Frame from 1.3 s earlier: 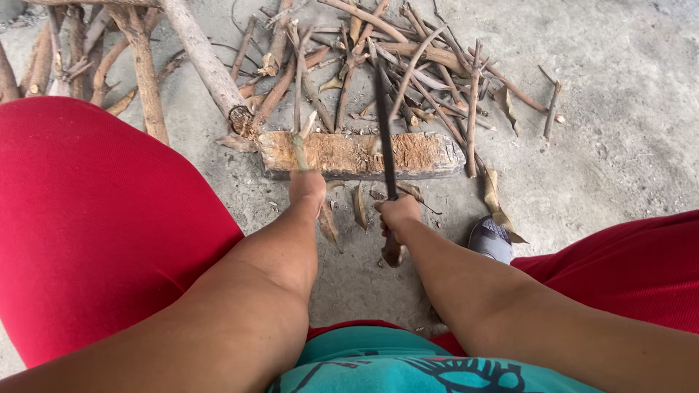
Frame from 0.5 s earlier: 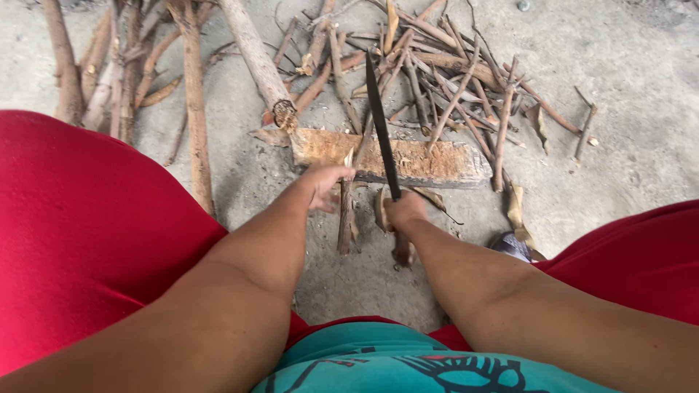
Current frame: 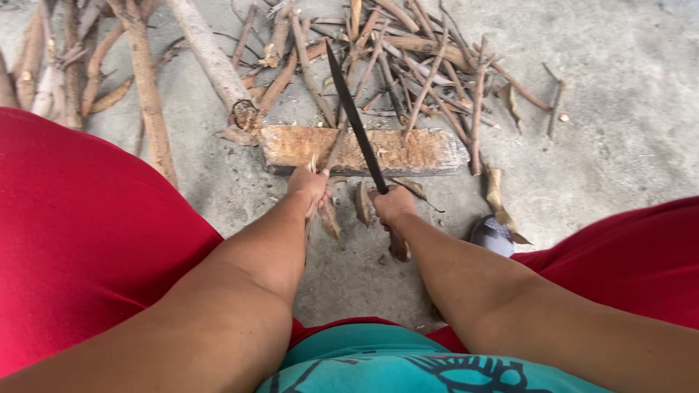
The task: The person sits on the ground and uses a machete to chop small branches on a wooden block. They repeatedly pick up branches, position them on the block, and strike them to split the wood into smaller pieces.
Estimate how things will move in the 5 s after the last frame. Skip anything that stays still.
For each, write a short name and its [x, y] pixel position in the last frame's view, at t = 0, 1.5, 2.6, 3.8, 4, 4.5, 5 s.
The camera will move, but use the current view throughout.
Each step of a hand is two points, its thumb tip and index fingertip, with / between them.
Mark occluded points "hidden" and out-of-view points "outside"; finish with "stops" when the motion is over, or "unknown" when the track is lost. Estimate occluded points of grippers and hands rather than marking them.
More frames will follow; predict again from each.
black machete with wooden handle: [366, 147] [368, 129] [387, 150] [380, 146] [356, 152] [293, 109] [293, 109]
thin brown stick: [337, 144] [337, 151] [325, 170] [380, 93] [380, 93] hidden hidden
left hand: [327, 172]/[324, 180] [325, 186]/[324, 197] [325, 175]/[329, 186] [319, 151]/[315, 147] [284, 140]/[292, 140] [247, 149]/[245, 148] [190, 158]/[191, 166]
right hand: [371, 190]/[378, 202] [372, 172]/[375, 188] [380, 166]/[376, 177] [368, 175]/[369, 189] [351, 171]/[353, 183] [324, 74]/[300, 96] [228, 178]/[224, 192]

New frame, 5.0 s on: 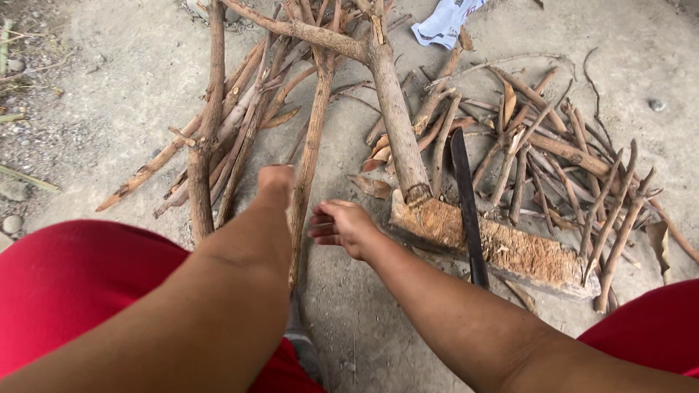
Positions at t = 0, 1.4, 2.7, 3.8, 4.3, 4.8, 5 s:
black machete with wooden handle: [470, 218] [470, 218] [470, 218] [610, 297] [649, 285] [581, 296] [572, 290]
rough gray-green stick: hidden [288, 127] [470, 163] [467, 176] [470, 178] [460, 204] [458, 206]
thin pale forked stick: hidden [258, 130] [468, 147] [427, 187] stops
left hand: [290, 168]/[287, 175] [310, 166]/[302, 175] [462, 205]/[443, 197] [415, 246]/[408, 219] [430, 231]/[419, 237] [416, 247]/[400, 235] [417, 250]/[403, 246]
right hand: [327, 203]/[318, 214] [306, 189]/[308, 185] [456, 255]/[468, 254] [483, 281]/[494, 289] [490, 270]/[502, 268] [460, 292]/[464, 297] [459, 289]/[463, 289]

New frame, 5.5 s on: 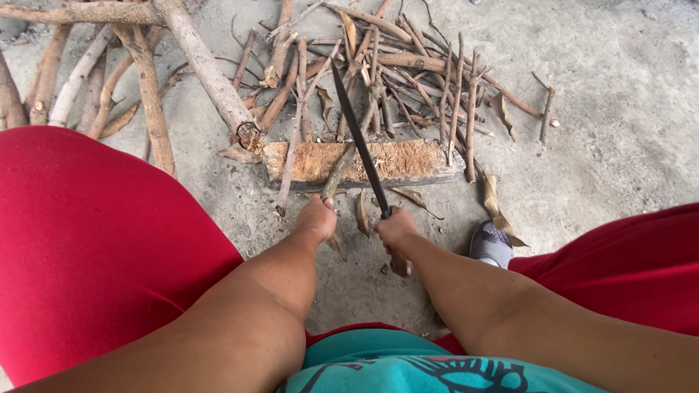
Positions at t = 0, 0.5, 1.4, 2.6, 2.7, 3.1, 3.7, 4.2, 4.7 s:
black machete with wooden handle: [368, 164] [420, 38] [369, 131] [398, 45] [400, 62] [372, 167] [380, 168] [442, 147] [406, 99]
rough gray-green stick: [351, 148] [360, 145] [354, 152] [352, 146] [352, 149] [353, 148] [340, 166] [354, 115] [383, 98]
thin pale forked stick: [294, 136] [294, 136] [294, 136] [294, 136] [294, 136] [294, 136] [294, 136] [294, 136] [323, 80]
left hand: [328, 198]/[318, 199] [333, 200]/[320, 196] [327, 192]/[317, 188] [323, 198]/[311, 192] [324, 201]/[312, 196] [324, 196]/[313, 191] [328, 190]/[317, 188] [349, 152]/[340, 152] [331, 104]/[305, 73]
right hand: [377, 228]/[381, 227] [399, 52]/[400, 58] [373, 184]/[381, 198] [373, 73]/[381, 84] [376, 93]/[383, 111] [371, 210]/[382, 222] [376, 225]/[386, 235] [408, 183]/[410, 194] [379, 143]/[388, 153]

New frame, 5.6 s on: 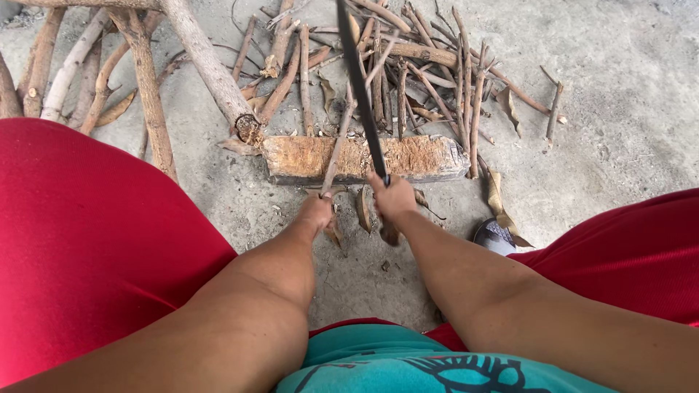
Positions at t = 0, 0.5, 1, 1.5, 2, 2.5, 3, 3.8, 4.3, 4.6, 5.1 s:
black machete with wooden handle: [366, 115] [360, 161] [385, 72] [364, 156] [357, 159] [365, 163] [364, 108] [378, 29] [364, 166] [358, 132] [355, 165]
thin pale forked stick: [344, 129] [342, 143] [345, 141] [346, 149] [345, 147] [351, 154] [347, 141] [339, 141] [345, 152] [337, 171] [334, 171]
left hand: [332, 192]/[333, 200] [334, 200]/[326, 198] [331, 218]/[325, 206] [329, 214]/[324, 204] [329, 219]/[325, 209] [330, 229]/[323, 211] [324, 226]/[320, 214] [317, 221]/[312, 211] [325, 218]/[317, 214] [324, 214]/[317, 210] [327, 213]/[321, 212]
right hand: [369, 176]/[374, 191] [373, 221]/[377, 217] [365, 126]/[374, 123] [368, 210]/[376, 214] [368, 210]/[384, 203] [365, 202]/[373, 216] [366, 173]/[372, 170] [353, 59]/[366, 72] [366, 213]/[376, 218] [358, 190]/[366, 199] [366, 224]/[372, 231]

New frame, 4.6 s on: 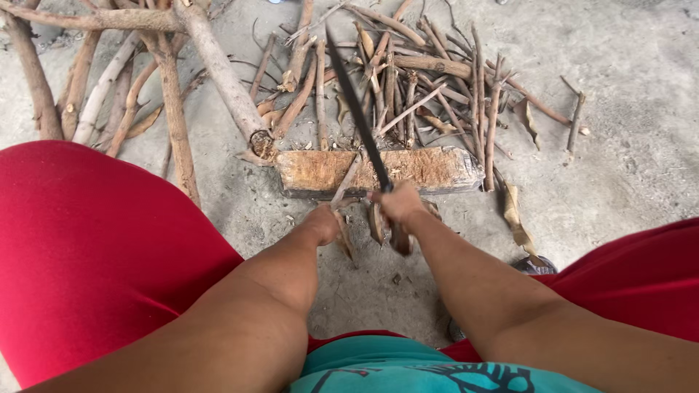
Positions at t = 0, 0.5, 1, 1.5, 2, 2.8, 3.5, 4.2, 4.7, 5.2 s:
black machete with wooden handle: [368, 140] [365, 172] [390, 86] [376, 181] [418, 126] [341, 159] [358, 150] stops
thin pale forked stick: [348, 178] [345, 178] [340, 181] [338, 192] [393, 111] hidden hidden hidden hidden hidden
thick pale forked branch: [193, 20] [193, 20] [193, 20] [193, 20] [193, 20] [195, 35] [255, 109] [272, 117] [298, 40] [338, 83]
left hand: [336, 220]/[329, 216] [339, 219]/[333, 219] [338, 217]/[334, 220] [340, 214]/[340, 220] [406, 119]/[377, 95] [258, 109]/[246, 108] [283, 152]/[293, 179] [306, 144]/[292, 157] [329, 90]/[314, 96] [353, 144]/[321, 131]
right hand: [368, 197]/[376, 206] [377, 231]/[382, 237] [372, 139]/[380, 145] [372, 233]/[379, 237] [388, 171]/[394, 179] [335, 200]/[339, 208] [283, 176]/[297, 178] [297, 218]/[305, 216] [301, 174]/[308, 168] [305, 171]/[299, 175]

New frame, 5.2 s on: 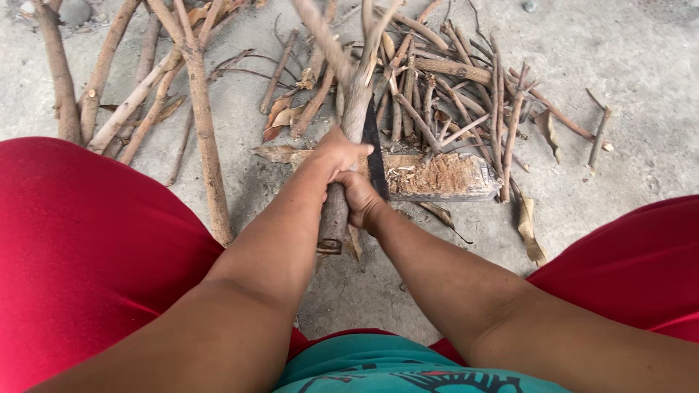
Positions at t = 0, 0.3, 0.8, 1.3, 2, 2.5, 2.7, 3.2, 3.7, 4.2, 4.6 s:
black machete with wooden handle: [375, 164] [375, 164] [384, 153] [383, 164] [380, 124] stops
thick pale forked branch: [357, 93] [359, 118] [358, 134] [356, 148] [343, 135] [331, 63] [322, 49] [302, 59] [281, 49] [303, 58] [320, 62]
curved reddish-brown branch: [163, 90] [163, 90] [163, 90] [163, 90] [163, 90] [163, 90] [163, 90] [163, 90] [163, 90] [179, 102] [200, 112]
left hand: [370, 149]/[339, 133] [354, 178]/[335, 159] [354, 202]/[334, 183] [357, 210]/[341, 212] [342, 166]/[326, 180] [315, 83]/[307, 92] [265, 65]/[261, 78] [240, 110]/[249, 127] [196, 94]/[185, 96] [176, 164]/[154, 149] [210, 166]/[201, 165]
right hand: [320, 174]/[313, 177] [319, 195]/[320, 215] [385, 190]/[399, 183] [377, 209]/[376, 212] [328, 220]/[323, 201] [277, 147]/[271, 143] [267, 105]/[266, 106] [248, 132]/[254, 131] [236, 136]/[264, 145] [225, 131]/[245, 117] [235, 146]/[249, 145]

